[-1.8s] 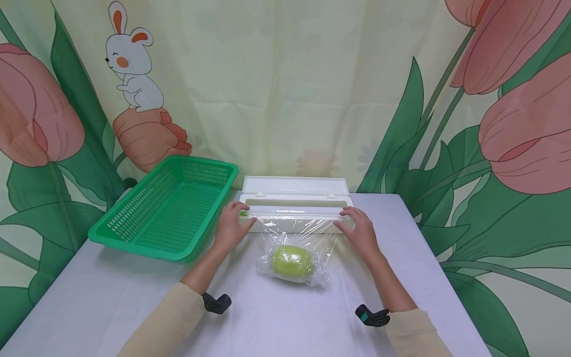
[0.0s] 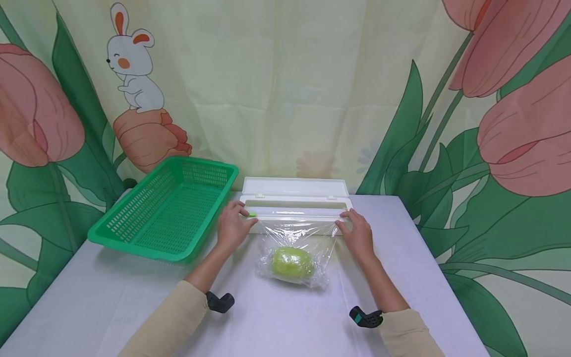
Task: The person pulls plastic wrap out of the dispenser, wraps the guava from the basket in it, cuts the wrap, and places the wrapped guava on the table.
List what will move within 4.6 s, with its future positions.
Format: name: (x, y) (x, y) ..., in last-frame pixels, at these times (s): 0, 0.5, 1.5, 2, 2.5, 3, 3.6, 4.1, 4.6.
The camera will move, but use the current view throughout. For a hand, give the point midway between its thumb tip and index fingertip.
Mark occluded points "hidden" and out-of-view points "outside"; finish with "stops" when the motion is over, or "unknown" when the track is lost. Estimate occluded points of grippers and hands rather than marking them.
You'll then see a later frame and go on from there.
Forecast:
small green slide cutter: (252, 215) (257, 215) (272, 215) (272, 215) (272, 215) (272, 215) (272, 215) (272, 215) (302, 216)
right hand: (342, 220) (342, 220) (334, 214) (309, 215) (295, 216) (286, 216) (276, 215) (273, 216) (304, 217)

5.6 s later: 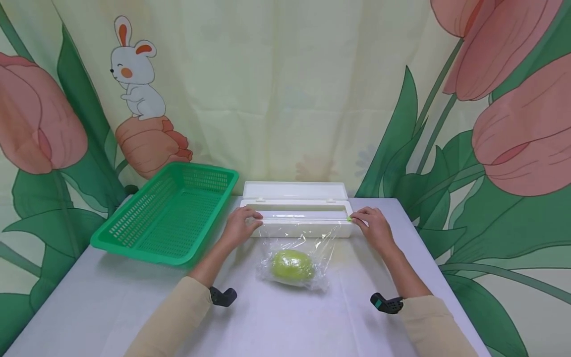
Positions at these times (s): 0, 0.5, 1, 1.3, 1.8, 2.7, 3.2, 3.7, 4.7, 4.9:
green guava: (293, 266) (293, 266) (293, 266) (293, 266) (293, 266) (293, 266) (293, 266) (292, 266) (298, 246) (293, 248)
clear plastic wrap sheet: (295, 250) (295, 250) (295, 251) (295, 254) (295, 257) (294, 267) (294, 268) (293, 269) (293, 245) (289, 246)
left hand: (264, 221) (263, 221) (262, 225) (261, 226) (259, 233) (259, 260) (274, 247) (289, 255) (281, 228) (285, 227)
right hand: (355, 220) (343, 223) (343, 225) (345, 230) (347, 241) (341, 283) (325, 253) (298, 257) (302, 245) (298, 247)

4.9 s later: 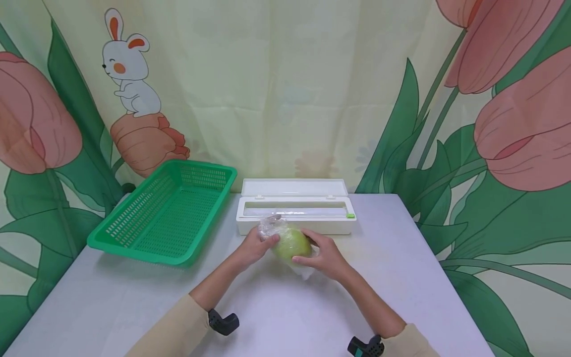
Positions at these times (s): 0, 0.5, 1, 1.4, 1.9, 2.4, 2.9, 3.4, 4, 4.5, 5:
green guava: (293, 246) (286, 247) (290, 246) (291, 244) (289, 239) (289, 239) (279, 229) (287, 220) (288, 229) (288, 235) (285, 243)
clear plastic wrap sheet: (289, 244) (287, 249) (291, 250) (292, 248) (291, 242) (289, 239) (288, 226) (291, 215) (286, 221) (283, 228) (282, 237)
right hand: (297, 245) (288, 247) (289, 245) (287, 244) (289, 240) (291, 238) (315, 217) (292, 227) (295, 227) (293, 228) (290, 236)

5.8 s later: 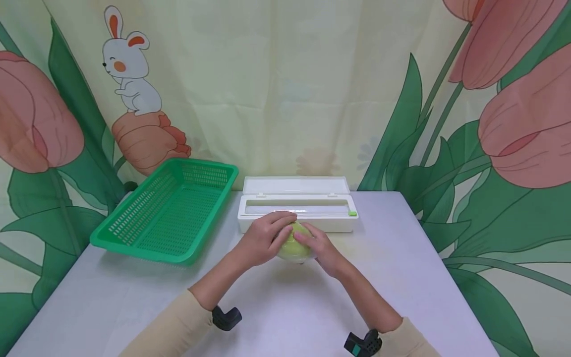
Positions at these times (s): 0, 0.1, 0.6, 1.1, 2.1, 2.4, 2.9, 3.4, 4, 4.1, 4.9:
left hand: (298, 224) (298, 224) (296, 222) (282, 215) (288, 228) (287, 229) (285, 225) (285, 238) (284, 239) (283, 241) (278, 240)
right hand: (295, 232) (295, 233) (292, 229) (305, 213) (299, 225) (299, 227) (293, 224) (291, 226) (295, 239) stops

